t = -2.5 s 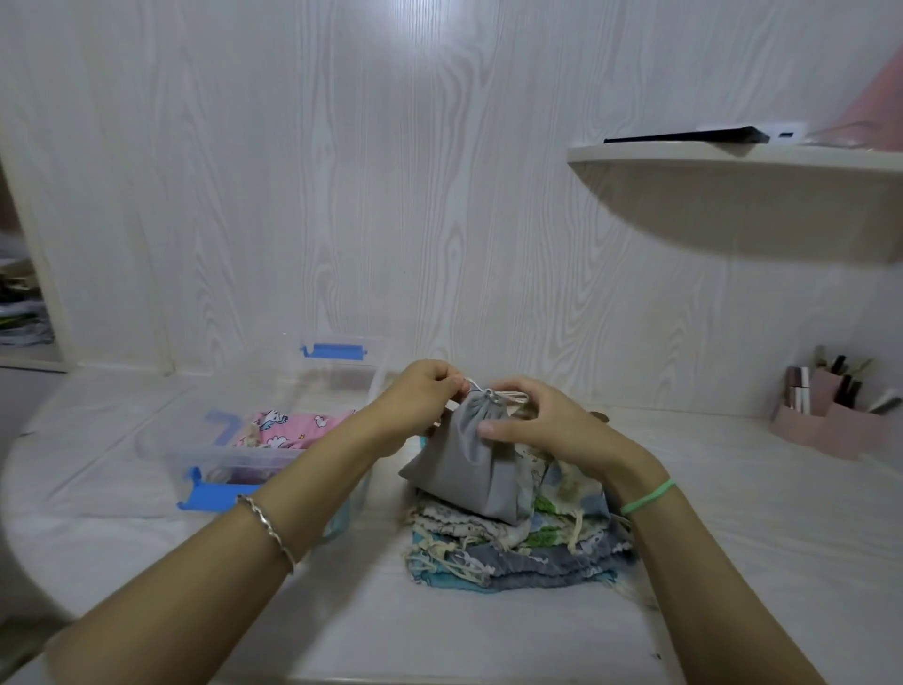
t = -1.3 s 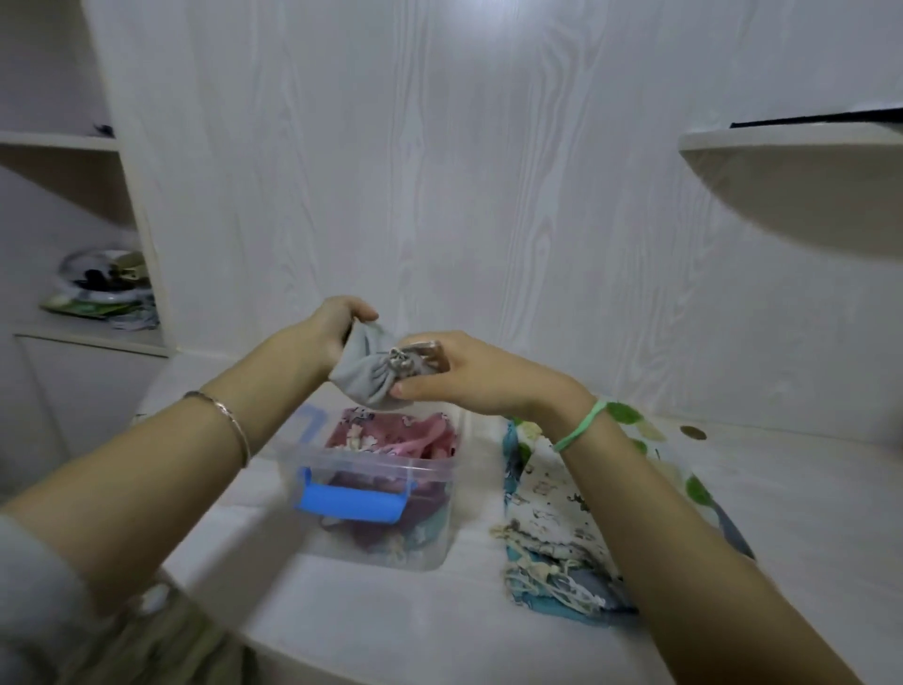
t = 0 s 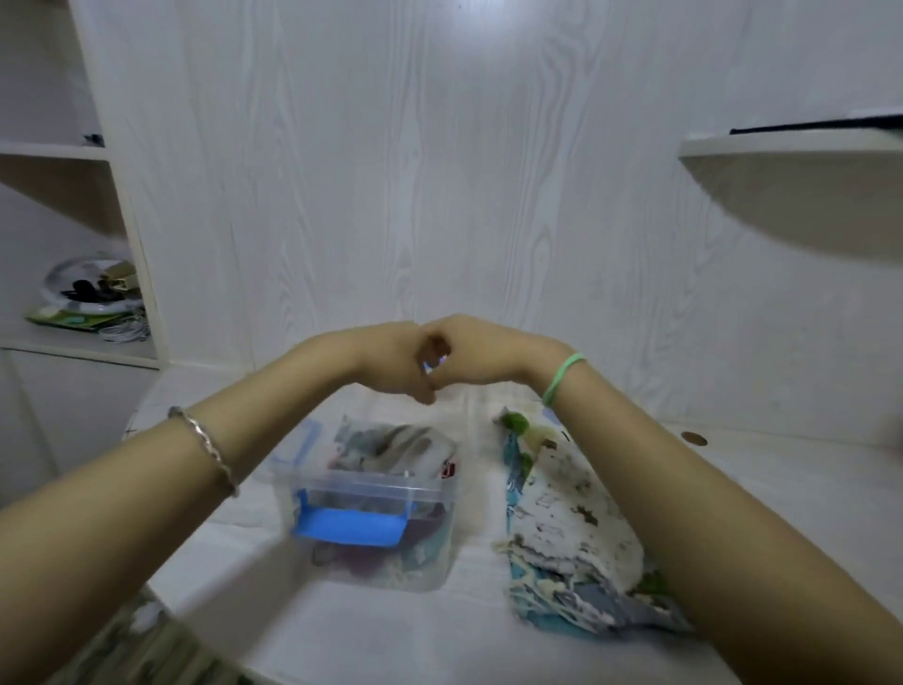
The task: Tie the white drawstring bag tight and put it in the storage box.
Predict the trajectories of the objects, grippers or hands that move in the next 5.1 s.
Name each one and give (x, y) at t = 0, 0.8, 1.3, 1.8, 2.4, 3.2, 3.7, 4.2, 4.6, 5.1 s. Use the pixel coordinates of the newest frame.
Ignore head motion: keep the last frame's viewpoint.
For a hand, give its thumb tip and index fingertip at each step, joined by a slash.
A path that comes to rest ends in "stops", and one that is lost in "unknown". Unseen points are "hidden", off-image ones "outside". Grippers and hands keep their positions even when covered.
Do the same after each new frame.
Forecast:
white cat-print drawstring bag: (576, 520) (599, 503) (640, 496) (642, 517) (614, 533) (586, 532) (585, 533) (589, 533) (595, 535) (593, 520)
left hand: (433, 399)/(439, 378) (552, 496)/(547, 500) (593, 398)/(571, 437) (593, 429)/(574, 465) (585, 370)/(605, 410) (599, 448)/(595, 427) (595, 448)/(595, 458) (606, 428)/(598, 439) (615, 442)/(612, 437) (540, 376)/(546, 384)
right hand: (427, 394)/(428, 377) (621, 516)/(656, 528) (683, 398)/(672, 396) (693, 417)/(687, 424) (625, 409)/(629, 444) (593, 425)/(578, 446) (597, 442)/(602, 419) (601, 446)/(600, 440) (660, 394)/(634, 408) (666, 401)/(658, 421)

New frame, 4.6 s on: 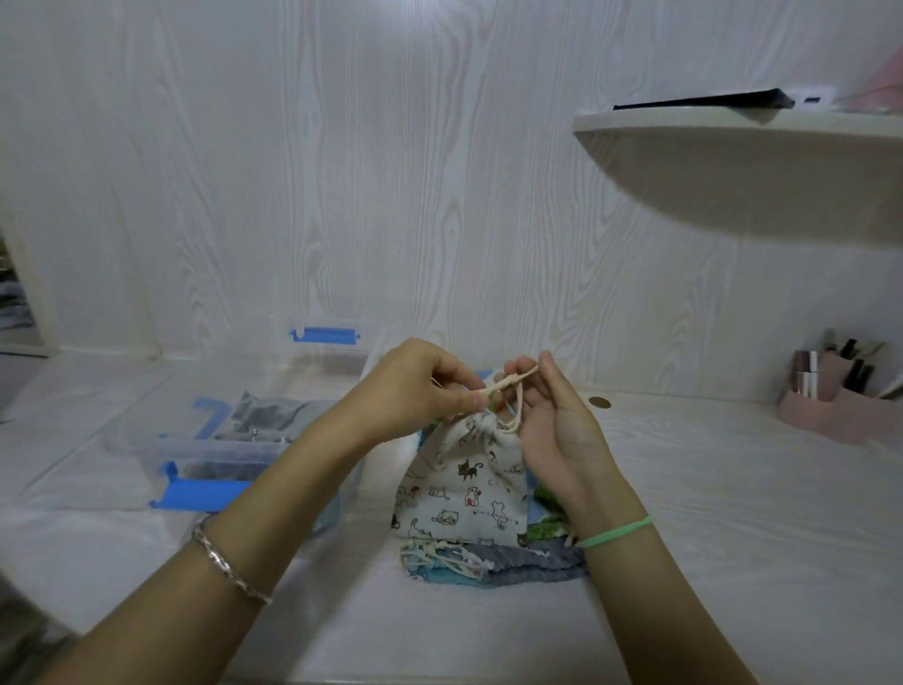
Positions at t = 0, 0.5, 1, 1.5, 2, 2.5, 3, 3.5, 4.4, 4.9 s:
white cat-print drawstring bag: (464, 484) (466, 471) (455, 483) (463, 483) (462, 485) (460, 488) (462, 486) (469, 482) (471, 484) (482, 489)
left hand: (491, 399)/(490, 395) (428, 341)/(428, 347) (474, 342)/(490, 362) (479, 399)/(474, 367) (502, 412)/(498, 416) (489, 401)/(491, 408) (485, 387)/(484, 400) (487, 376)/(483, 385) (499, 398)/(494, 408) (480, 393)/(482, 395)
right hand: (537, 353)/(513, 367) (545, 361)/(534, 379) (471, 401)/(503, 423) (500, 385)/(486, 396) (495, 396)/(498, 396) (491, 403)/(508, 394) (489, 397)/(478, 406) (491, 393)/(468, 392) (513, 391)/(510, 414) (513, 382)/(505, 414)

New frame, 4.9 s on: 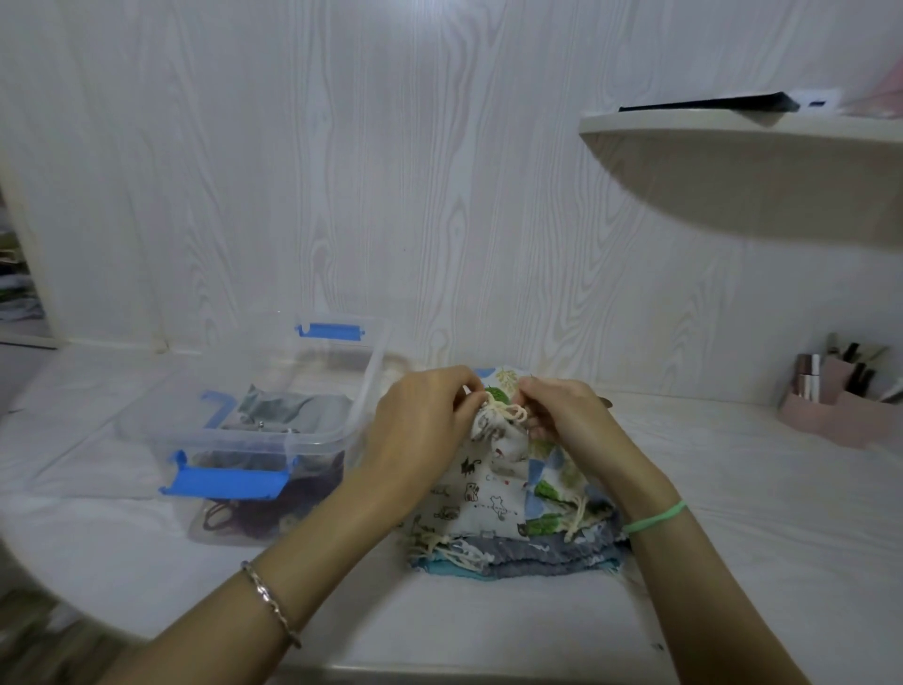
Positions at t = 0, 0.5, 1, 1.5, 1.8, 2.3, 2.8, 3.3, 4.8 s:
white cat-print drawstring bag: (484, 483) (488, 482) (469, 485) (463, 484) (462, 484) (466, 488) (471, 489) (472, 485) (333, 270)
left hand: (484, 388)/(485, 391) (486, 396)/(490, 383) (497, 410)/(508, 387) (493, 417)/(479, 399) (489, 418)/(483, 398) (486, 416)/(501, 410) (495, 400)/(492, 409) (496, 400)/(495, 416) (334, 212)/(393, 259)
right hand: (516, 379)/(508, 410) (498, 401)/(480, 405) (488, 425)/(489, 434) (494, 422)/(494, 428) (498, 421)/(479, 417) (493, 411)/(495, 439) (499, 414)/(490, 422) (508, 403)/(506, 402) (367, 292)/(365, 269)

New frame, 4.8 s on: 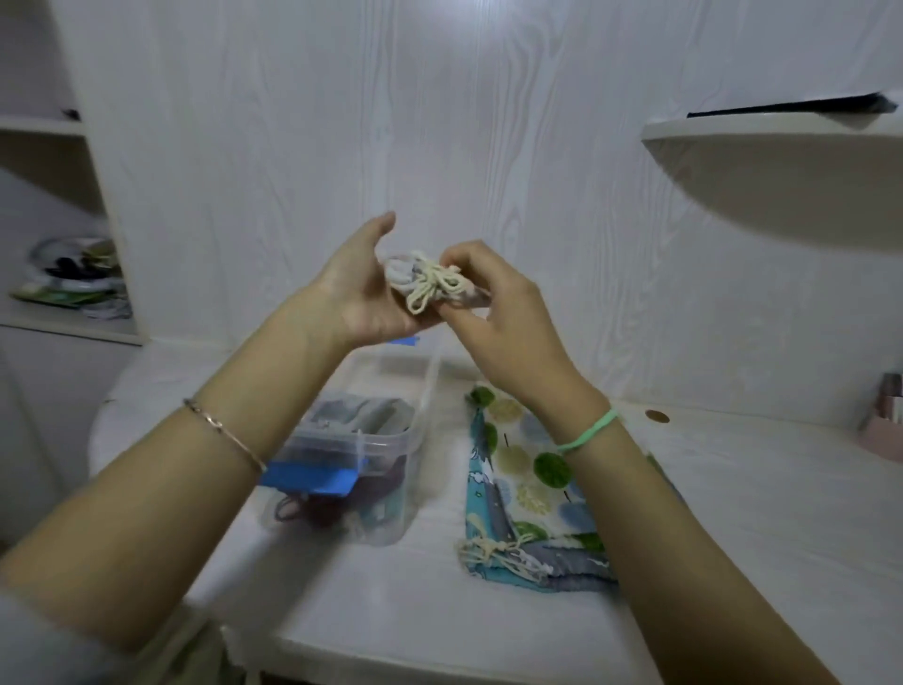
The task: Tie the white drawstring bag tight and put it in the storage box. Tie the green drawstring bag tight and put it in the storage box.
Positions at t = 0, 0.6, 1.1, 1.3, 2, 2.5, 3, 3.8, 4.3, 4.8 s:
white cat-print drawstring bag: (423, 282) (335, 409) (364, 411) (377, 412) stops
green tree-print drawstring bag: (533, 473) (533, 473) (533, 473) (533, 473) (574, 453) (616, 419) (599, 392) (583, 370) (574, 395) (571, 392)
left hand: (404, 224)/(459, 269) (337, 392)/(337, 375) (320, 458)/(336, 464) (391, 355)/(378, 354) (553, 540)/(536, 516) (498, 379)/(512, 364) (511, 312)/(455, 336) (490, 276)/(507, 282) (501, 253)/(512, 274) (622, 307)/(641, 335)
right hand: (436, 301)/(436, 279) (327, 414)/(341, 415) (360, 439)/(369, 436) (387, 370)/(385, 348) (623, 535)/(632, 519) (664, 415)/(651, 423) (662, 394)/(698, 436) (654, 346)/(648, 343) (624, 342)/(605, 333) (556, 327)/(535, 366)

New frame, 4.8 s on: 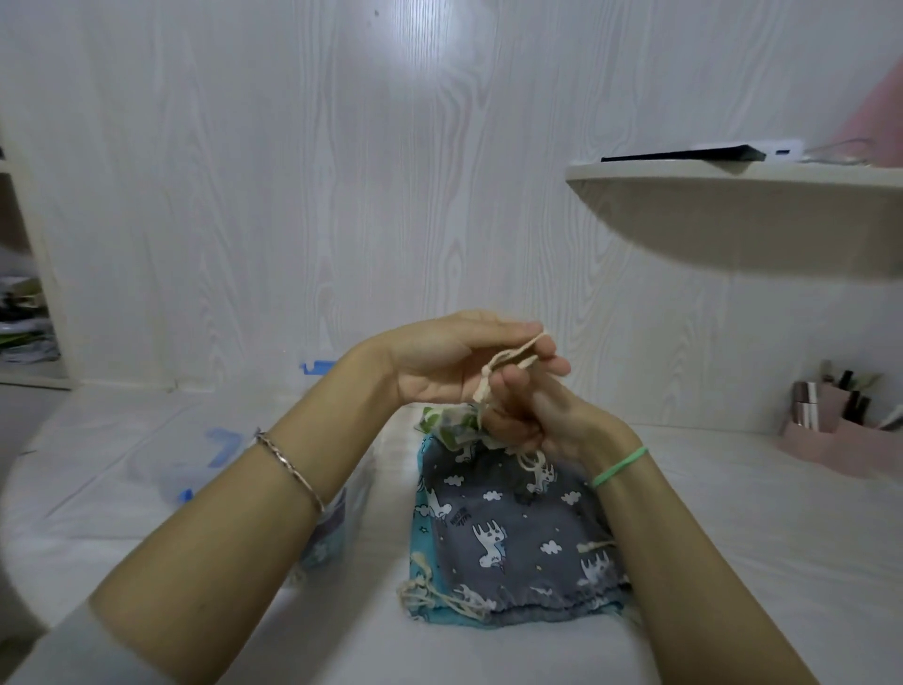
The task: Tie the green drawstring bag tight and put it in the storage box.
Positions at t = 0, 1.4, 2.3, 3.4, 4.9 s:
green tree-print drawstring bag: (454, 424) (484, 437) (503, 443) (501, 449) (494, 441)
left hand: (536, 337)/(551, 362) (461, 393)/(482, 380) (504, 409)/(496, 434) (512, 407)/(503, 427) (494, 391)/(488, 415)
right hand: (484, 356)/(465, 394) (503, 356)/(479, 393) (503, 391)/(509, 410) (507, 426)/(513, 397) (560, 355)/(517, 376)

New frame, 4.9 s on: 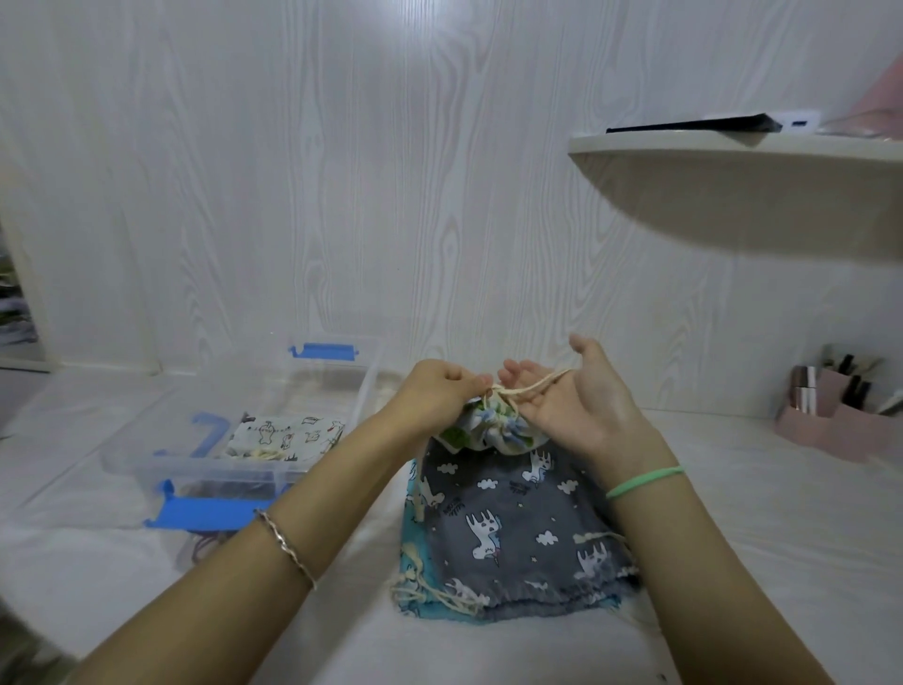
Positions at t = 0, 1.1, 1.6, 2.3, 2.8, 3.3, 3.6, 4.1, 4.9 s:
left hand: (491, 375)/(485, 400) (481, 392)/(482, 396) (504, 372)/(511, 357) (477, 392)/(499, 390) (506, 399)/(500, 412) (503, 391)/(498, 400) (512, 382)/(511, 398) (509, 383)/(505, 401) (495, 404)/(496, 406)
right hand: (560, 338)/(515, 359) (494, 393)/(516, 423) (494, 382)/(509, 418) (504, 379)/(500, 392) (509, 405)/(514, 386) (510, 394)/(501, 396) (515, 400)/(497, 396) (515, 385)/(512, 402) (515, 392)/(519, 419)

